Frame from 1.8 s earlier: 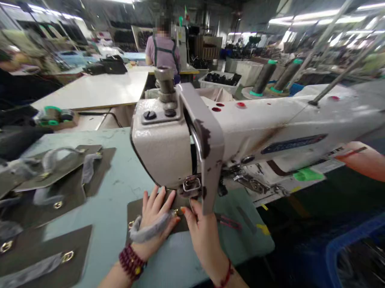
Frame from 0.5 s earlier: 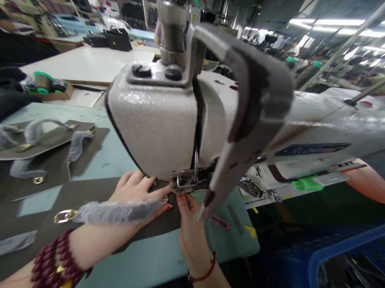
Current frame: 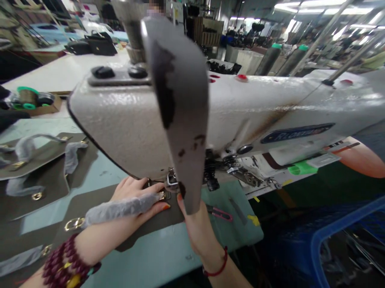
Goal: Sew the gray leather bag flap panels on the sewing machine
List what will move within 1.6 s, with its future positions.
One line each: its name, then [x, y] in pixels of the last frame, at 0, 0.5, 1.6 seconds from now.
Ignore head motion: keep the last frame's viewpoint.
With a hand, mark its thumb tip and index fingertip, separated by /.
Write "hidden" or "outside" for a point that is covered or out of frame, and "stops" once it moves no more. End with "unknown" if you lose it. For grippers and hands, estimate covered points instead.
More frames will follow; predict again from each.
right hand: [179, 194]/[171, 206] [182, 204]/[168, 211] [180, 203]/[168, 204]

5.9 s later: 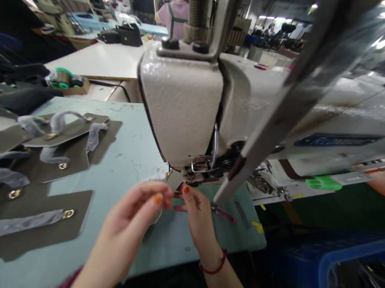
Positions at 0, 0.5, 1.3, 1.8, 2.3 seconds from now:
gray leather flap panel with plastic-wrapped handle: [150, 224] [147, 224] [180, 228] [180, 239] [179, 226]
right hand: [185, 186]/[174, 192] [177, 184]/[176, 202] [186, 200]/[185, 213] [192, 224]/[184, 239] [191, 211]/[186, 228]

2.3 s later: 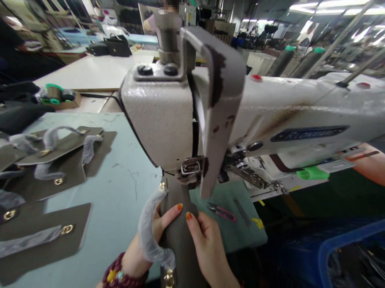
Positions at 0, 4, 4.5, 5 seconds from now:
gray leather flap panel with plastic-wrapped handle: [179, 228] [166, 182] [166, 188] [172, 195]
right hand: [189, 212]/[186, 230] [170, 193]/[166, 202] [181, 191]/[176, 201] [181, 190]/[180, 205]

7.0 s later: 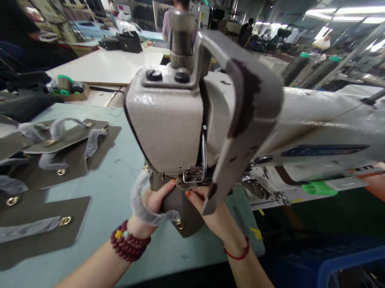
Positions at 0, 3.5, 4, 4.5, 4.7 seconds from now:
gray leather flap panel with plastic-wrapped handle: [173, 197] [174, 193] [172, 193] [169, 187] [164, 185]
left hand: [179, 185]/[178, 177] [180, 185]/[180, 177] [186, 199]/[187, 183] [168, 171]/[172, 161] [144, 200]/[153, 186]
right hand: [189, 192]/[186, 200] [194, 191]/[195, 202] [192, 192]/[188, 200] [180, 198]/[174, 209] [181, 205]/[174, 219]

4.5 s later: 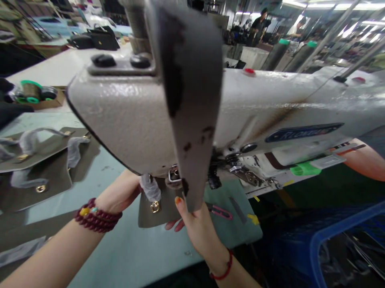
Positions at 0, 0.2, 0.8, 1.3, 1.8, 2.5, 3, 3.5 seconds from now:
gray leather flap panel with plastic-wrapped handle: [162, 188] [157, 187] [161, 186] [162, 185] [159, 181] [156, 181] [146, 174] [144, 199]
left hand: [159, 172]/[163, 161] [136, 205]/[146, 189] [169, 213]/[168, 230] [170, 208]/[170, 225] [172, 194]/[174, 212] [168, 184]/[158, 202] [169, 185]/[166, 202] [173, 214]/[174, 203]
right hand: [175, 197]/[170, 209] [176, 204]/[171, 219] [177, 211]/[180, 228] [177, 202]/[178, 220] [176, 192]/[176, 205] [181, 191]/[176, 203] [180, 202]/[175, 214] [192, 200]/[188, 211]

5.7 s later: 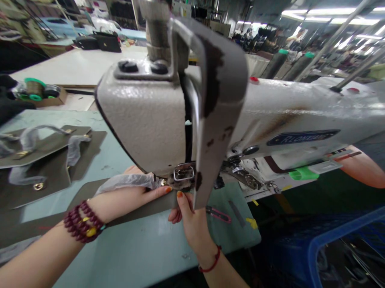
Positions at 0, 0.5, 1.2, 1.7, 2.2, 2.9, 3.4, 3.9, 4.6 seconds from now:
gray leather flap panel with plastic-wrapped handle: [129, 202] [131, 191] [136, 195] [131, 194] hidden hidden [137, 236] [148, 251] [163, 251]
right hand: [180, 190]/[174, 208] [178, 180]/[168, 195] [174, 212]/[165, 233] [176, 212]/[167, 231] [180, 209]/[175, 231] [178, 200]/[168, 204] [167, 191]/[167, 208] [171, 190]/[173, 207] [175, 190]/[182, 206]

